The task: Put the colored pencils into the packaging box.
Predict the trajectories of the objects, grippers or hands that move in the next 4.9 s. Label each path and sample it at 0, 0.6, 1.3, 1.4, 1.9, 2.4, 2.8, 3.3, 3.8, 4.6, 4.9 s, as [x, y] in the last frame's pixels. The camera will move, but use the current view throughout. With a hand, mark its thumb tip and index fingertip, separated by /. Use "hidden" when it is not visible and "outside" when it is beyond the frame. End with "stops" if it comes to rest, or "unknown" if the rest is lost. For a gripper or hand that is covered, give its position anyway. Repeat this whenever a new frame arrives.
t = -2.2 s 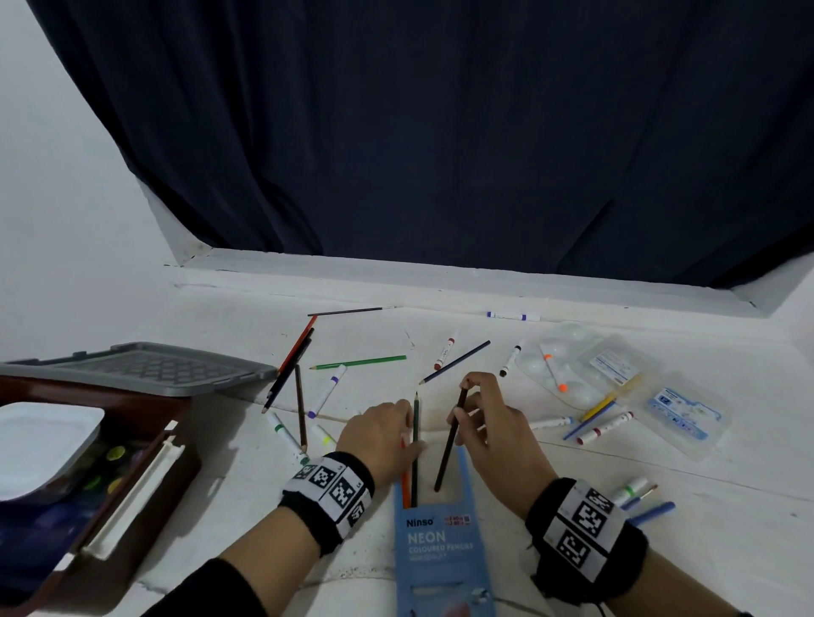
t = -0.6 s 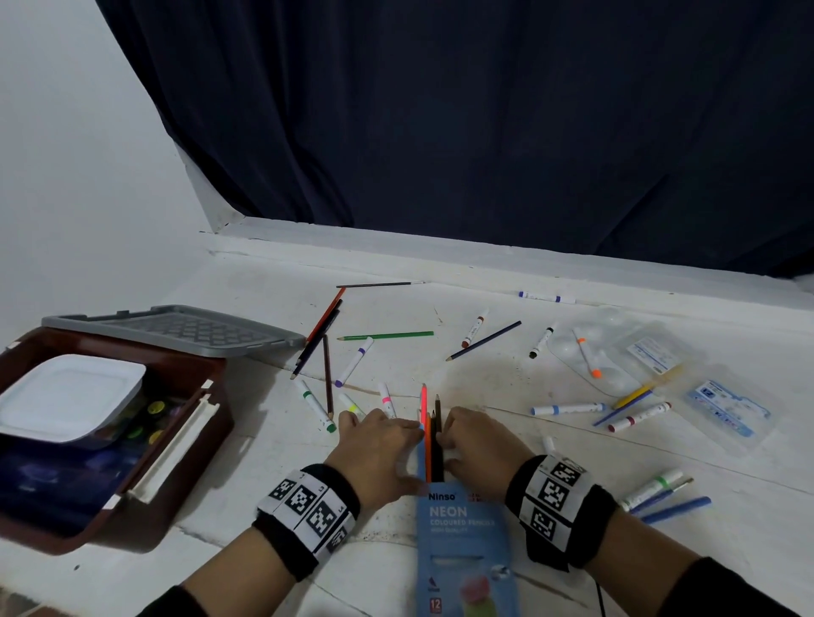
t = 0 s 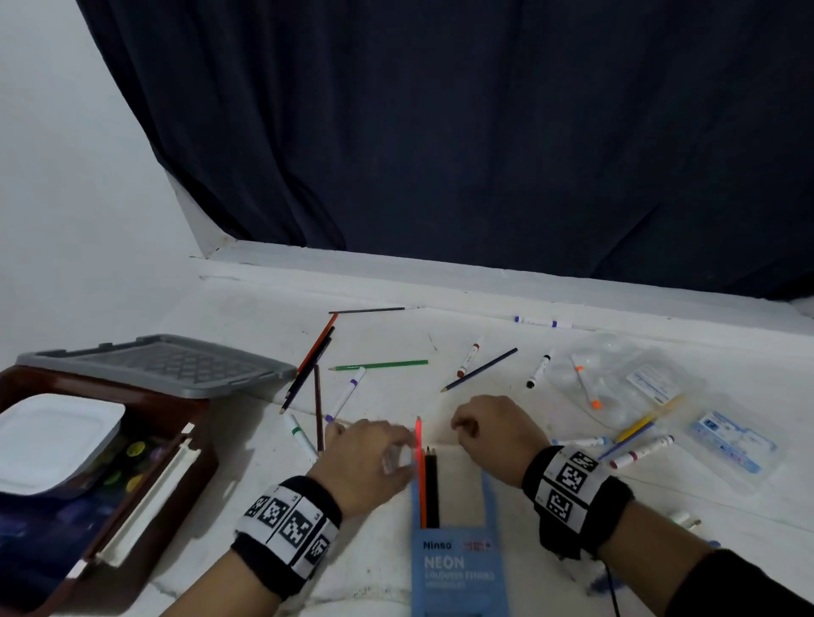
green pencil: [379, 365] [399, 369] [429, 343] [428, 354] [404, 449] [442, 423] [439, 477] [436, 491] stops
dark blue pencil: [481, 369] [492, 360] [492, 378] [490, 392] [487, 451] [485, 447] [488, 448] [477, 446] [452, 470] [447, 493] [447, 493]
yellow pencil: [649, 419] [649, 419] [649, 419] [649, 419] [649, 419] [649, 419] [649, 419] [649, 419] [649, 419] [649, 419] [674, 407]
left hand: [425, 463]/[419, 440] [375, 375]/[381, 377] [423, 350]/[421, 347] [419, 357]/[417, 353] [417, 440]/[397, 403] [452, 413]/[439, 401] [454, 476]/[431, 453] [435, 519]/[435, 450] [431, 513]/[426, 457] [433, 511]/[444, 448] [437, 508]/[456, 440]
right hand: [461, 425]/[451, 430] [476, 395]/[449, 385] [509, 328]/[506, 331] [515, 336]/[511, 340] [485, 418]/[485, 417] [481, 415]/[483, 409] [485, 412]/[486, 408] [479, 408]/[478, 400] [450, 443]/[452, 411] [552, 433]/[547, 432] [647, 436]/[623, 431]

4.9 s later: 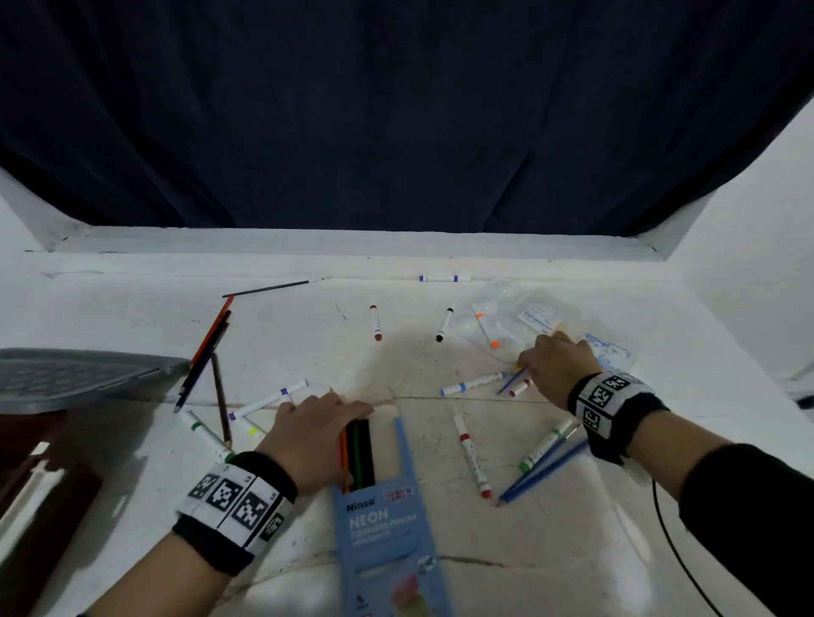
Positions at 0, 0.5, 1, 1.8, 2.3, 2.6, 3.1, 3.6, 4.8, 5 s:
yellow pencil: [555, 336] [559, 328] [502, 352] [384, 401] [377, 422] [376, 438] [371, 450] stops
brown pencil: [221, 399] [221, 399] [221, 399] [221, 399] [217, 383] [222, 396] [228, 423] [250, 426] [377, 455] [378, 456]
left hand: [358, 469]/[370, 402] [366, 446]/[373, 397] [358, 422]/[370, 399] [340, 413]/[344, 388] [239, 400]/[240, 401] [225, 417]/[233, 410] [235, 441]/[241, 425] [276, 426]/[259, 428] [386, 441]/[366, 433] [387, 441]/[361, 432]
right hand: [536, 365]/[518, 365] [521, 362]/[517, 362] [459, 330]/[458, 331] [393, 351]/[396, 351] [372, 370]/[379, 373] [374, 390]/[377, 388] [361, 439]/[369, 441] [376, 434]/[361, 434] [402, 465]/[390, 421] [401, 463]/[389, 420]

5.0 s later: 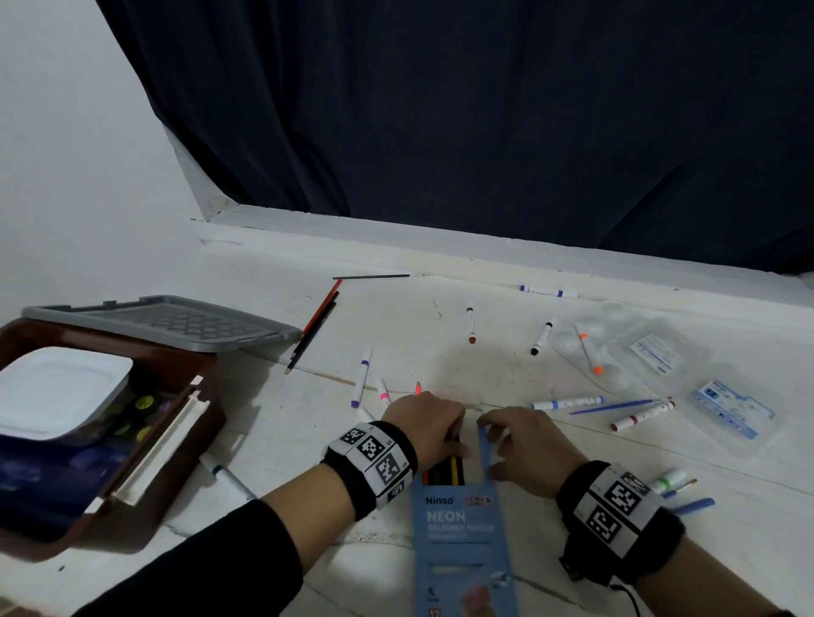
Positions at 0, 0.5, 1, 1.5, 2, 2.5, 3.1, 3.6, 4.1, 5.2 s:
dark purple pencil: [310, 337] [310, 337] [310, 337] [307, 344] [323, 368] [330, 371] [442, 394] [463, 432] [466, 462] [463, 449]
black pencil: [315, 326] [315, 326] [315, 326] [313, 325] [337, 336] [404, 324] [491, 406] [488, 416] [485, 411] [468, 448]
left hand: [473, 445]/[447, 431] [445, 417]/[427, 407] [350, 369]/[331, 349] [321, 371]/[320, 383] [327, 375]/[325, 396] [317, 383]/[323, 373] [419, 337]/[422, 329] [462, 378]/[460, 377] [468, 452]/[457, 412] [435, 467]/[436, 422]
right hand: [484, 471]/[477, 425] [476, 458]/[474, 422] [392, 336]/[392, 336] [328, 318]/[311, 326] [352, 318]/[333, 323] [428, 335]/[415, 329] [489, 409]/[499, 402] [487, 420]/[494, 407] [483, 413]/[488, 396] [462, 446]/[490, 468]

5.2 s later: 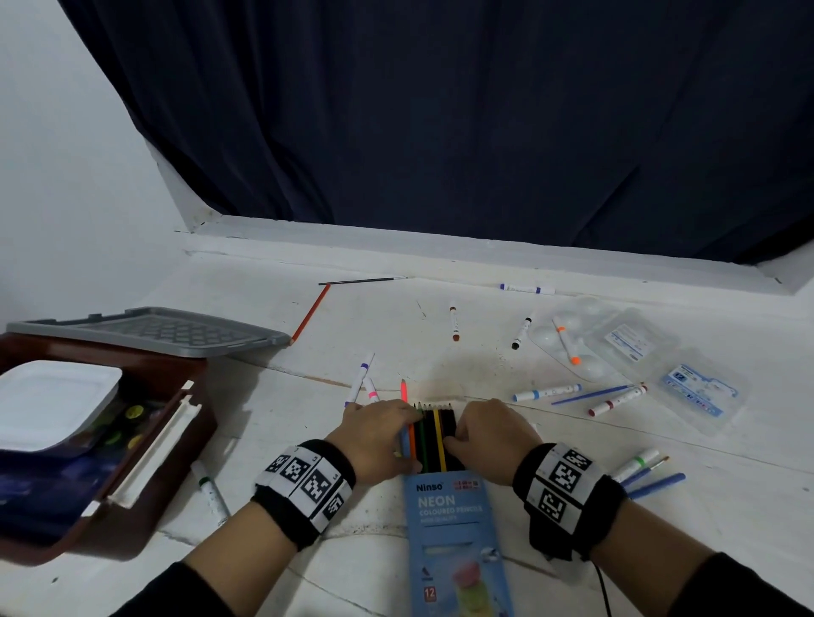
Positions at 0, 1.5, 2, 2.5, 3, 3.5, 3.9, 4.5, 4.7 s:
red pencil: [310, 313] [348, 312] [320, 370] [413, 410] [451, 394] [455, 431] [459, 443] stops
blue pencil: [650, 489] [650, 489] [650, 489] [650, 489] [650, 489] [650, 489] [650, 489] [610, 487] [596, 472]
left hand: [424, 458]/[423, 416] [339, 329]/[339, 324] [304, 369]/[308, 349] [405, 385]/[405, 368] [454, 362]/[449, 355] [468, 418]/[442, 409] [472, 445]/[454, 412] [475, 442]/[468, 413] [465, 443]/[470, 412]
right hand: [449, 436]/[476, 455] [457, 385]/[457, 391] [452, 407]/[450, 408] [473, 449]/[457, 417] [475, 434]/[461, 425] [480, 438]/[461, 425] [556, 451]/[553, 454] [593, 495]/[583, 483] [584, 479]/[568, 463]

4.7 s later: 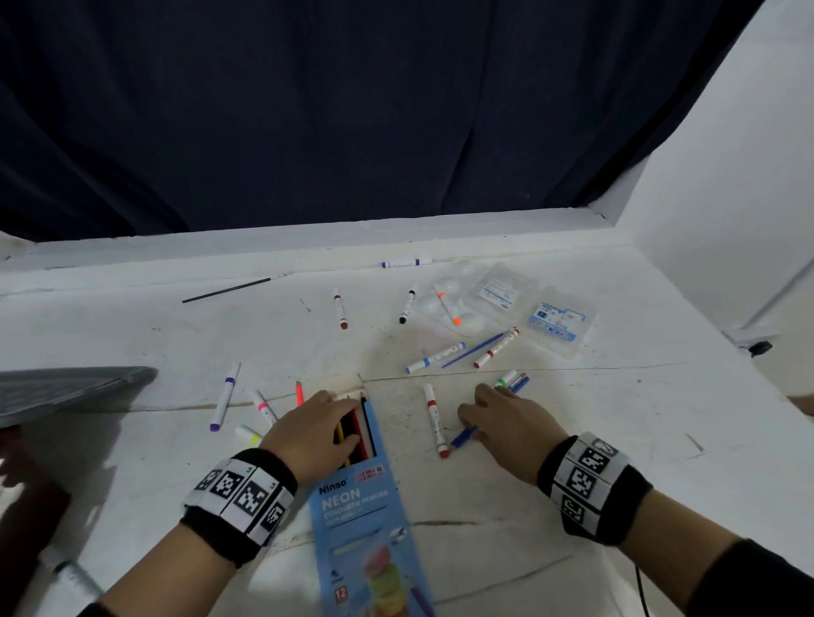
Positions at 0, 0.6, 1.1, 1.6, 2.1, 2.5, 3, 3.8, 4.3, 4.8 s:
blue colored pencil box: [360, 502] [356, 494] [356, 494] [356, 494] [353, 497] [346, 468] [327, 407] [330, 395] [339, 412] [348, 455]
blue pencil: [483, 417] [399, 353] [355, 388] [364, 424] [359, 422] hidden hidden hidden hidden hidden
left hand: [362, 428]/[365, 395] [317, 436]/[334, 412] [305, 463]/[315, 435] [307, 448]/[309, 433] [312, 438]/[315, 407] [291, 390]/[275, 337] [264, 280]/[260, 246] [276, 300]/[298, 301] [303, 352]/[307, 333] [315, 393]/[320, 388]
right hand: [474, 426]/[460, 416] [401, 326]/[396, 321] [348, 365]/[340, 333] [346, 411]/[358, 407] [352, 421]/[351, 411] [351, 390]/[344, 346] [351, 336]/[350, 261] [355, 338]/[344, 317] [351, 337]/[336, 317] [350, 381]/[342, 375]

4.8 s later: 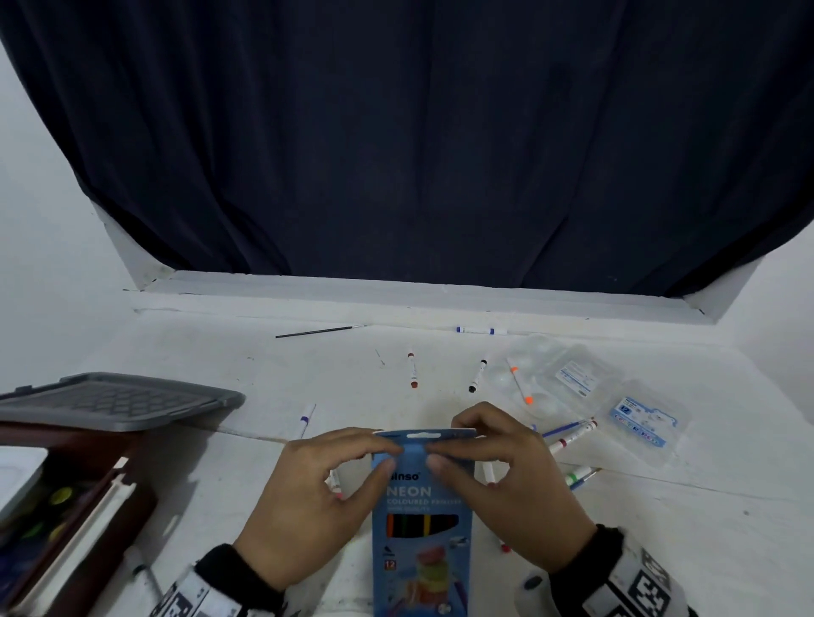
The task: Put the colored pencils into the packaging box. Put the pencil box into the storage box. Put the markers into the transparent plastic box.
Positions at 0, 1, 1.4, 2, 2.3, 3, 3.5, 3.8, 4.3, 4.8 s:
blue colored pencil box: [422, 534] [266, 538] [100, 573] outside outside outside outside outside outside hidden
left hand: [397, 462]/[402, 458] [154, 511]/[166, 451] outside outside outside outside outside outside outside/[200, 614] [529, 476]/[526, 450]
right hand: [432, 456]/[424, 448] [288, 526]/[263, 484] [120, 552]/[105, 490] outside outside outside outside outside outside [659, 546]/[647, 535]

